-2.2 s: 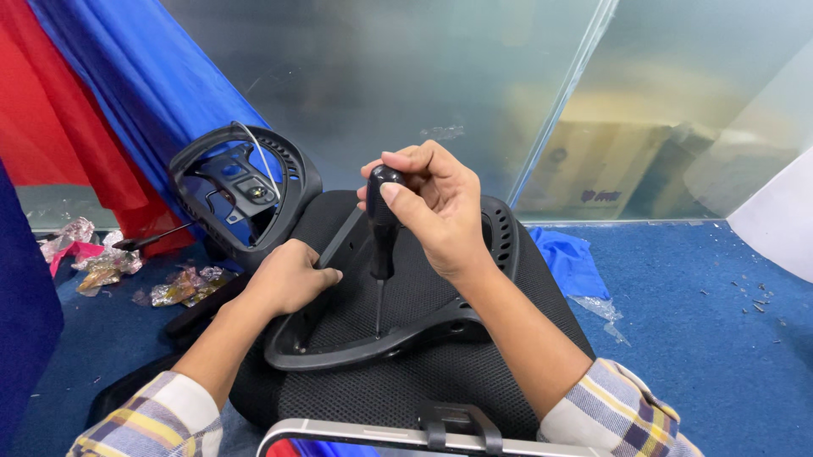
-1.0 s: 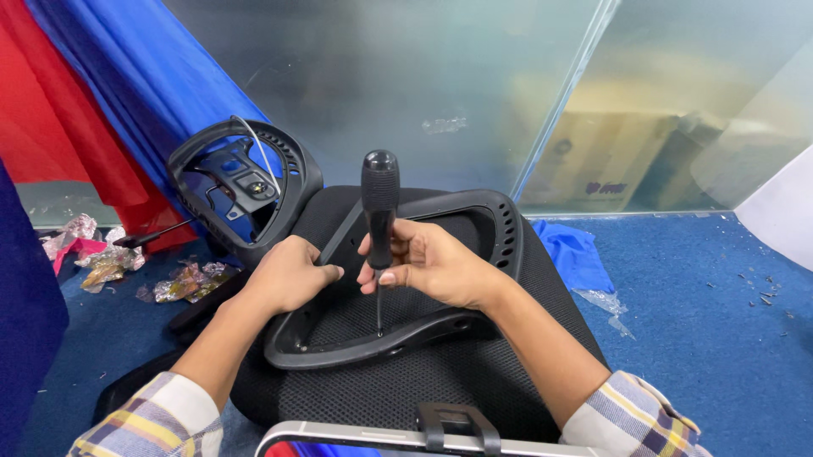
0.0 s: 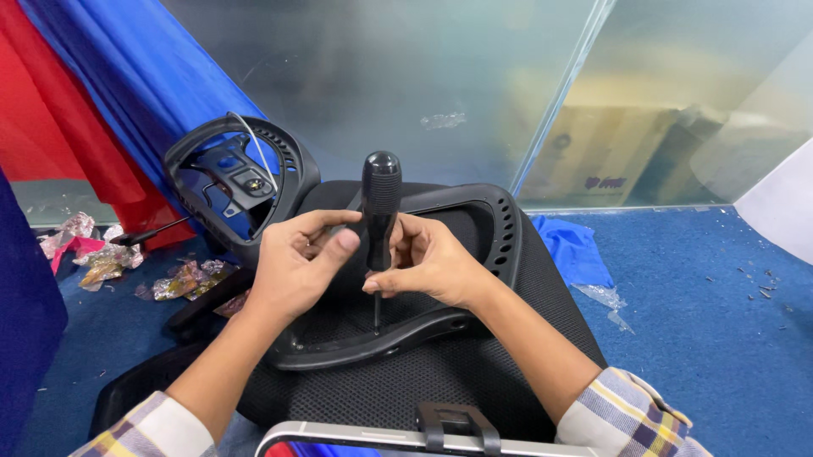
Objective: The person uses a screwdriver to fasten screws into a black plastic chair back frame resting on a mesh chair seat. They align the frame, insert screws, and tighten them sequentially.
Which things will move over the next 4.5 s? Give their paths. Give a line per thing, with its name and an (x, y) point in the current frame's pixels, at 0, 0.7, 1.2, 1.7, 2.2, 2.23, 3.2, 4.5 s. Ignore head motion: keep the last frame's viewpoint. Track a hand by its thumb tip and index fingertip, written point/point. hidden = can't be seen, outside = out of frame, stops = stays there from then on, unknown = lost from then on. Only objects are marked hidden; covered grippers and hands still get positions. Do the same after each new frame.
black-handled screwdriver: (379, 236) (370, 234) (372, 232) (377, 233) (370, 231) (371, 231) (371, 233) (365, 246)
left hand: (359, 234)/(361, 217) (372, 236)/(386, 236) (384, 245)/(370, 246) (364, 242)/(375, 230) (372, 244)/(380, 240) (371, 244)/(382, 240) (368, 248)/(382, 233) (370, 268)/(369, 251)
right hand: (372, 283)/(383, 252) (374, 293)/(365, 284) (371, 295)/(370, 286) (367, 305)/(376, 288) (370, 293)/(366, 284) (370, 294)/(366, 285) (367, 294)/(364, 290) (364, 319)/(370, 302)

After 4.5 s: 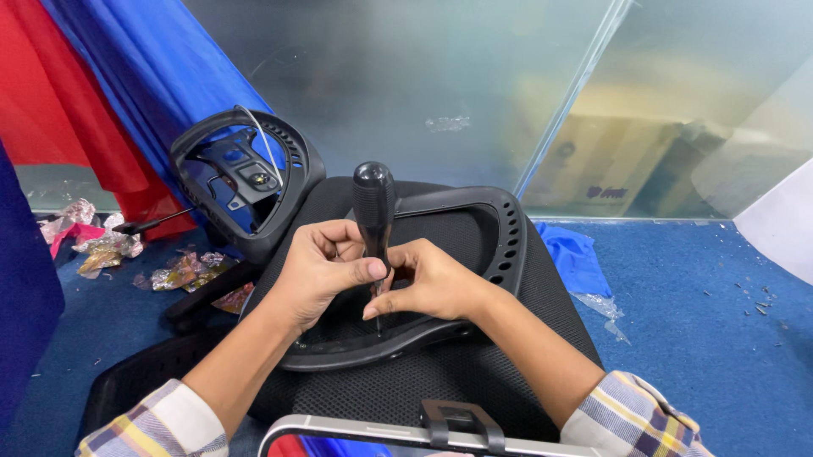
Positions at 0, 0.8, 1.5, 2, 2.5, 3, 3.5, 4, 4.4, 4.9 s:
left hand: (381, 265)/(380, 249) (383, 268)/(383, 253) (381, 257)/(375, 248) (384, 261)/(371, 245) (375, 257)/(389, 249) (372, 258)/(378, 237) (376, 248)/(392, 245) (376, 252)/(372, 234) (381, 268)/(373, 250) (367, 253)/(387, 261)
right hand: (372, 315)/(378, 299) (372, 315)/(374, 299) (368, 320)/(387, 306) (367, 320)/(389, 309) (368, 325)/(387, 308) (373, 322)/(372, 313) stops

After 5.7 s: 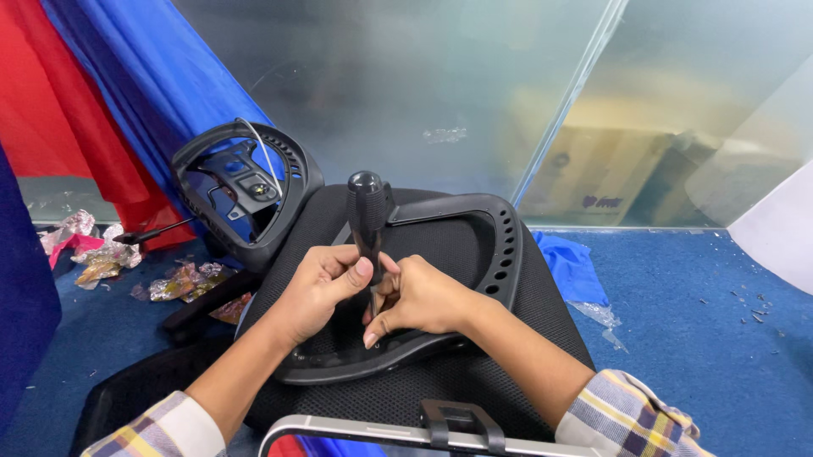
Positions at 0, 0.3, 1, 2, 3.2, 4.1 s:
black-handled screwdriver: (370, 251) (370, 249) (369, 232) (370, 249) (399, 256) (402, 269)
black plastic chair back frame: (394, 286) (394, 286) (394, 286) (394, 286) (404, 277) (430, 295)
left hand: (370, 266)/(388, 273) (374, 266)/(367, 266) (309, 196)/(354, 226) (338, 227)/(405, 283) (353, 357)/(356, 316) (333, 320)/(342, 330)
right hand: (369, 343)/(374, 325) (367, 341)/(376, 327) (369, 275)/(367, 286) (381, 296)/(382, 293) (418, 277)/(422, 288) (398, 303)/(399, 313)

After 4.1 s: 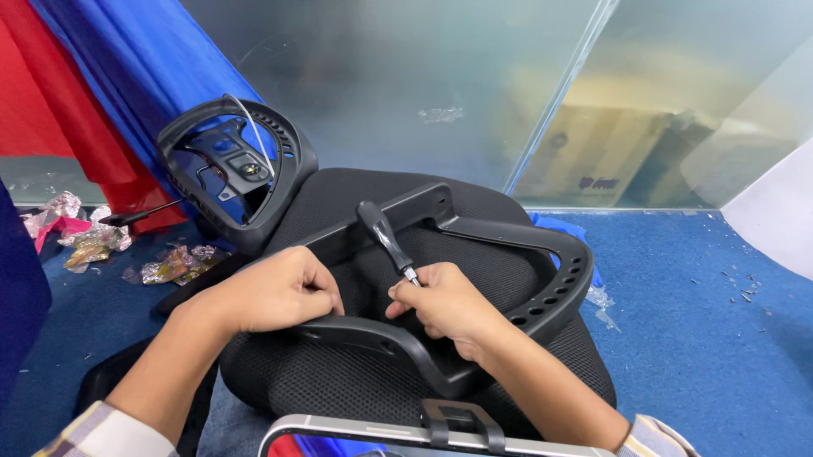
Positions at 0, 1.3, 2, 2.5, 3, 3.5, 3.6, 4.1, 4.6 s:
black-handled screwdriver: (396, 254) (400, 242) (382, 251) (378, 266) (380, 270) (381, 272) (378, 274) (378, 273) (388, 272)
black plastic chair back frame: (426, 282) (431, 269) (468, 255) (444, 253) (431, 253) (420, 253) (419, 254) (418, 257) (417, 278)
left hand: (325, 307)/(335, 317) (275, 258)/(275, 269) (283, 236)/(284, 229) (258, 239)/(266, 223) (247, 235)/(252, 224) (233, 233)/(237, 227) (232, 233)/(235, 229) (233, 233)/(242, 222) (252, 230)/(251, 221)
right hand: (392, 289)/(393, 300) (405, 265)/(410, 277) (397, 283)/(402, 292) (402, 297)/(406, 301) (405, 299)/(407, 303) (407, 304)/(413, 308) (406, 306)/(414, 309) (399, 312)/(408, 312) (400, 318)/(404, 308)

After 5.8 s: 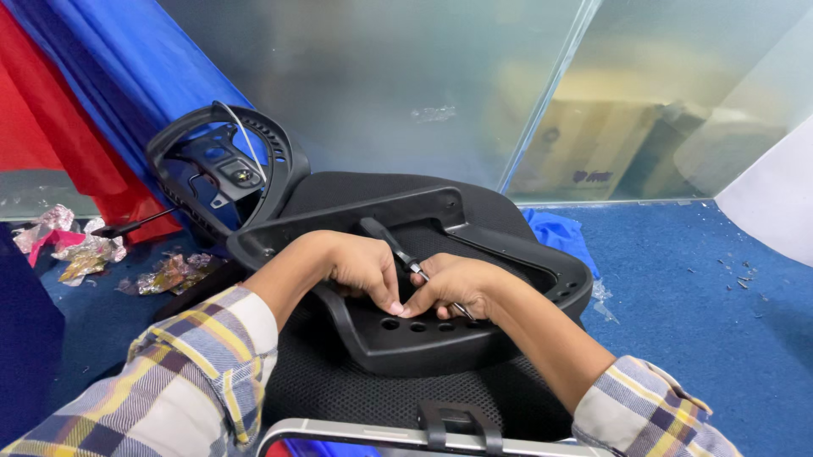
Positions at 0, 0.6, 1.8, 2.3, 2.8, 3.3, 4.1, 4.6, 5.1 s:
black-handled screwdriver: (405, 259) (430, 205) (415, 214) (406, 215) (400, 219) (392, 220) (391, 219) (393, 225) (391, 226)
left hand: (396, 314)/(387, 314) (390, 311)/(389, 313) (384, 313)/(384, 311) (387, 311)/(377, 298) (364, 204)/(388, 200) (391, 218)/(402, 211) (395, 228)/(400, 214) (386, 220)/(410, 227) (381, 220)/(412, 227)
right hand: (406, 314)/(424, 284) (434, 209)/(422, 230) (396, 255)/(399, 253) (385, 271)/(399, 263) (380, 276)/(401, 263) (386, 298)/(384, 285) (383, 305)/(403, 291) (369, 313)/(389, 306) (376, 324)/(393, 321)

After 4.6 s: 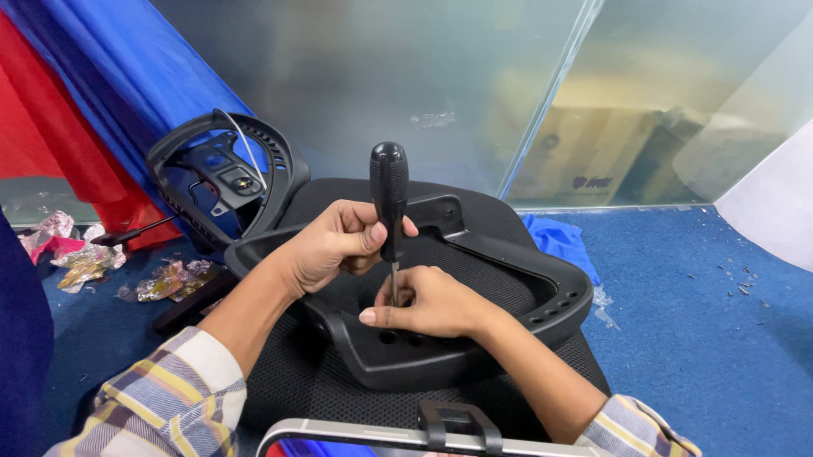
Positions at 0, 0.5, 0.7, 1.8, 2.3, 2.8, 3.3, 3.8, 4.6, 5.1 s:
left hand: (384, 228)/(409, 234) (379, 228)/(411, 234) (379, 219)/(415, 227) (386, 238)/(403, 224) (388, 231)/(410, 239) (392, 235)/(397, 226) (395, 242)/(405, 222) (393, 231)/(408, 231) (398, 231)/(402, 227) (390, 227)/(407, 229)
right hand: (367, 321)/(387, 313) (375, 332)/(391, 328) (378, 311)/(377, 312) (388, 307)/(388, 303) (384, 311)/(392, 306) (384, 311)/(382, 302) (386, 308)/(390, 308) (388, 299)/(383, 302) (492, 245)/(489, 263) (388, 310)/(386, 304)

